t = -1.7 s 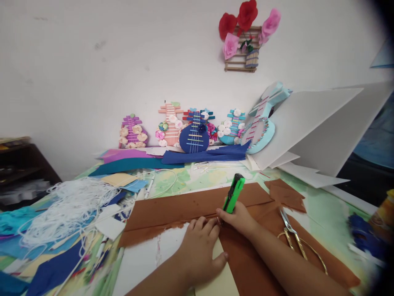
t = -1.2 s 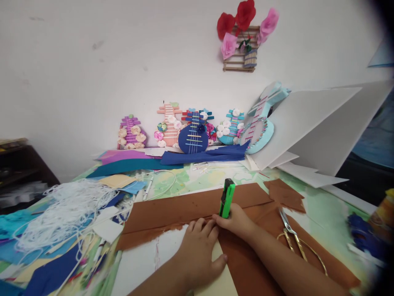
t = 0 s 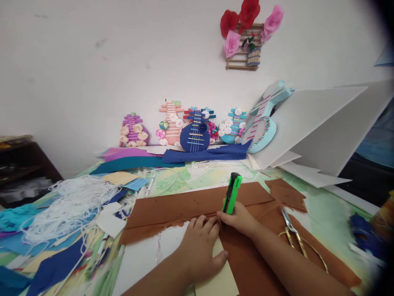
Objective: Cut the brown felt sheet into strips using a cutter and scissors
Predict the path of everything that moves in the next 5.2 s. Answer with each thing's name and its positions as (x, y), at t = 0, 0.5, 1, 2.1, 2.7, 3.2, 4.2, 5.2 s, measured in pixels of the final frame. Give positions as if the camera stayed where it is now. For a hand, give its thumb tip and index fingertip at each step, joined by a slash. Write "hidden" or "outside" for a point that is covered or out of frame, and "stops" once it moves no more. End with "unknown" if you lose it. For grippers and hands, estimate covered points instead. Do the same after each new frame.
green and black utility cutter: (231, 196) (234, 195) (230, 197) (229, 196) (233, 196) (229, 197) (228, 200) (240, 198)

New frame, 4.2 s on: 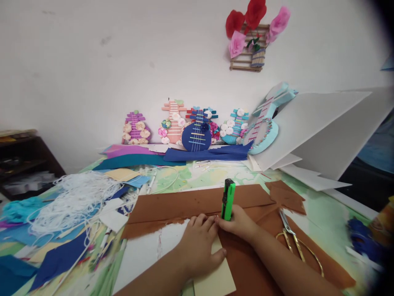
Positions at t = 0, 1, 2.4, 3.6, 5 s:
green and black utility cutter: (228, 201) (240, 199) (232, 203) (232, 207) (238, 208)
left hand: (227, 252)/(222, 223) (227, 254)/(223, 227) (221, 254)/(226, 236) (223, 257)/(223, 233) (224, 260)/(225, 239)
right hand: (216, 219)/(227, 222) (225, 209)/(232, 218) (218, 221)/(226, 220) stops

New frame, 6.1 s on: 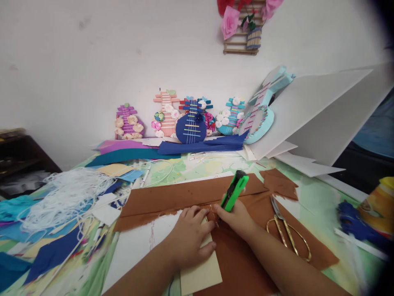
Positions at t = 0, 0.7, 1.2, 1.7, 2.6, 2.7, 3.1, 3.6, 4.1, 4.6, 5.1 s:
green and black utility cutter: (233, 192) (227, 197) (228, 196) (230, 193) (228, 195) (225, 199) (235, 192) (240, 192) (251, 210) (251, 210) (243, 212)
right hand: (215, 206)/(223, 213) (212, 212)/(222, 218) (211, 214)/(223, 217) (213, 210)/(223, 215) (212, 211)/(222, 218) (211, 213)/(222, 218) (215, 206)/(226, 214) (218, 205)/(227, 216) (220, 218)/(226, 222) (221, 217)/(228, 222) (219, 220)/(228, 223)

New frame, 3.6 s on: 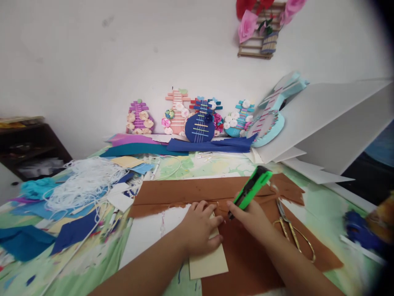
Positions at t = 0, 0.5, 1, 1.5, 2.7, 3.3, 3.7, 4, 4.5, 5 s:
green and black utility cutter: (250, 191) (261, 209) (260, 209) (252, 211) (257, 205) (251, 210) (257, 204) (251, 205) (253, 206) (256, 203)
right hand: (229, 202)/(236, 213) (229, 214)/(235, 218) (230, 213)/(237, 218) (227, 216)/(236, 220) (229, 212)/(239, 219) (226, 215)/(236, 219) (229, 213)/(236, 219) (226, 215)/(237, 223) (227, 215)/(236, 220) (229, 213)/(238, 220)

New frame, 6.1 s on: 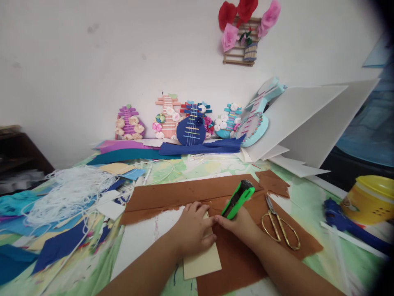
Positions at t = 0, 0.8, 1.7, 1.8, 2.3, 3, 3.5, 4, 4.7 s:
green and black utility cutter: (238, 201) (237, 200) (244, 195) (242, 196) (234, 200) (235, 200) (236, 197) (237, 197) (231, 200)
right hand: (217, 217)/(228, 223) (217, 215)/(229, 222) (221, 208)/(229, 216) (220, 210)/(228, 218) (216, 217)/(226, 221) (217, 214)/(226, 221) (219, 211)/(226, 218) (219, 211)/(226, 218) (215, 216)/(224, 221)

